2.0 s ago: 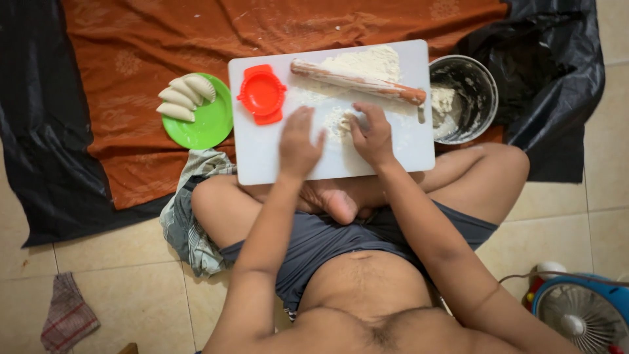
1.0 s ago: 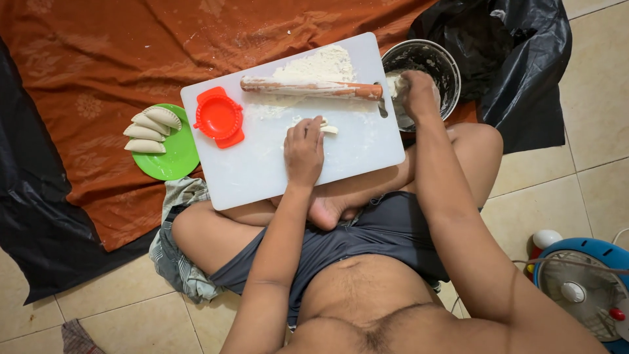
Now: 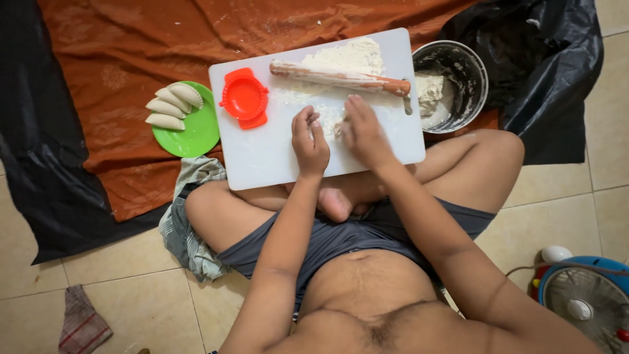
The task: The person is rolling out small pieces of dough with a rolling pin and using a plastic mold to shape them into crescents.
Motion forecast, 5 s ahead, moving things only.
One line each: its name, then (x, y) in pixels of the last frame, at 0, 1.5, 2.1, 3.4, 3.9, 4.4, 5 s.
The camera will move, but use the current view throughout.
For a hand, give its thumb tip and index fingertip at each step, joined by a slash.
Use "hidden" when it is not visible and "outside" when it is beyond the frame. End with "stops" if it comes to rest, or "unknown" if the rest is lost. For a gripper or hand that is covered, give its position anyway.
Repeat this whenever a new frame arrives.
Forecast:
small piece of dough: (340, 129) hidden (316, 124) hidden (326, 122) (334, 125) (335, 126)
large lump of dough: (429, 93) (429, 93) (429, 93) (429, 93) (429, 93) (429, 93) (428, 79)
left hand: (313, 123)/(311, 107) (286, 126)/(285, 110) (281, 127)/(278, 111) (275, 131)/(273, 115) (335, 127)/(325, 114) (344, 125)/(339, 113) (345, 125)/(341, 116)
right hand: (345, 126)/(346, 103) (317, 139)/(311, 129) (314, 110)/(315, 109) (319, 133)/(315, 135) (425, 74)/(426, 70) (410, 103)/(438, 64) (429, 80)/(434, 63)

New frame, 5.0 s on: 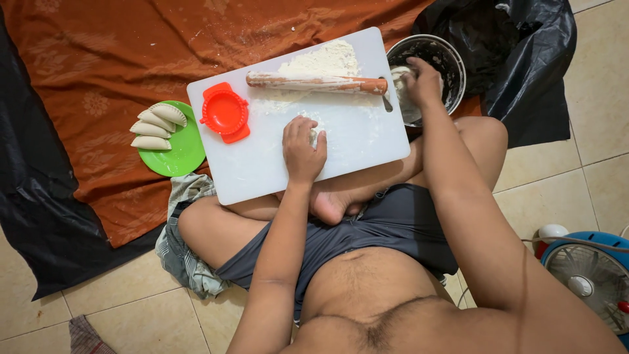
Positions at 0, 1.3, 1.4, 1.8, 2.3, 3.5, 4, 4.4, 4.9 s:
large lump of dough: (401, 79) (407, 86) (405, 86) (410, 88) (405, 80) (429, 94) (428, 96) (414, 74) (422, 90)
right hand: (407, 78)/(410, 60) (407, 98)/(416, 73) (407, 112)/(417, 70) (417, 93)/(422, 82) (411, 79)/(421, 72) (405, 73)/(408, 72) (407, 80)/(407, 77) (406, 78)/(420, 73) (423, 97)/(433, 87)

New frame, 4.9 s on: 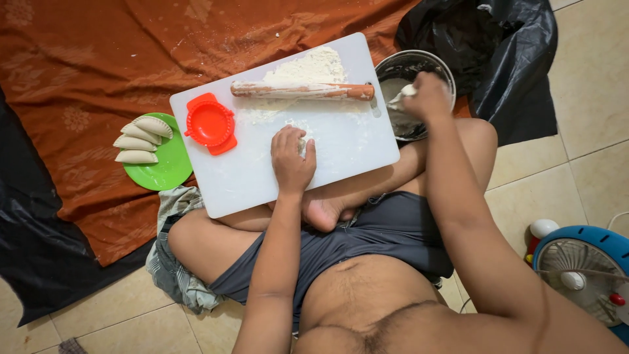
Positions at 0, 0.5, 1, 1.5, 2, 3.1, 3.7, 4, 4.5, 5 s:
large lump of dough: (405, 94) (396, 101) (407, 92) (417, 88) (409, 112) (398, 109) (402, 93) (400, 95) stops
round metal pot: (413, 93) (412, 94) (417, 85) (420, 80) (416, 92) stops
right hand: (407, 100)/(416, 90) (396, 108)/(405, 90) (403, 100)/(418, 87) (416, 92)/(429, 84) (403, 101)/(417, 105) (385, 109)/(402, 107) (401, 90)/(422, 70) (399, 94)/(412, 77) (379, 95)/(405, 71) (411, 84)/(428, 58)

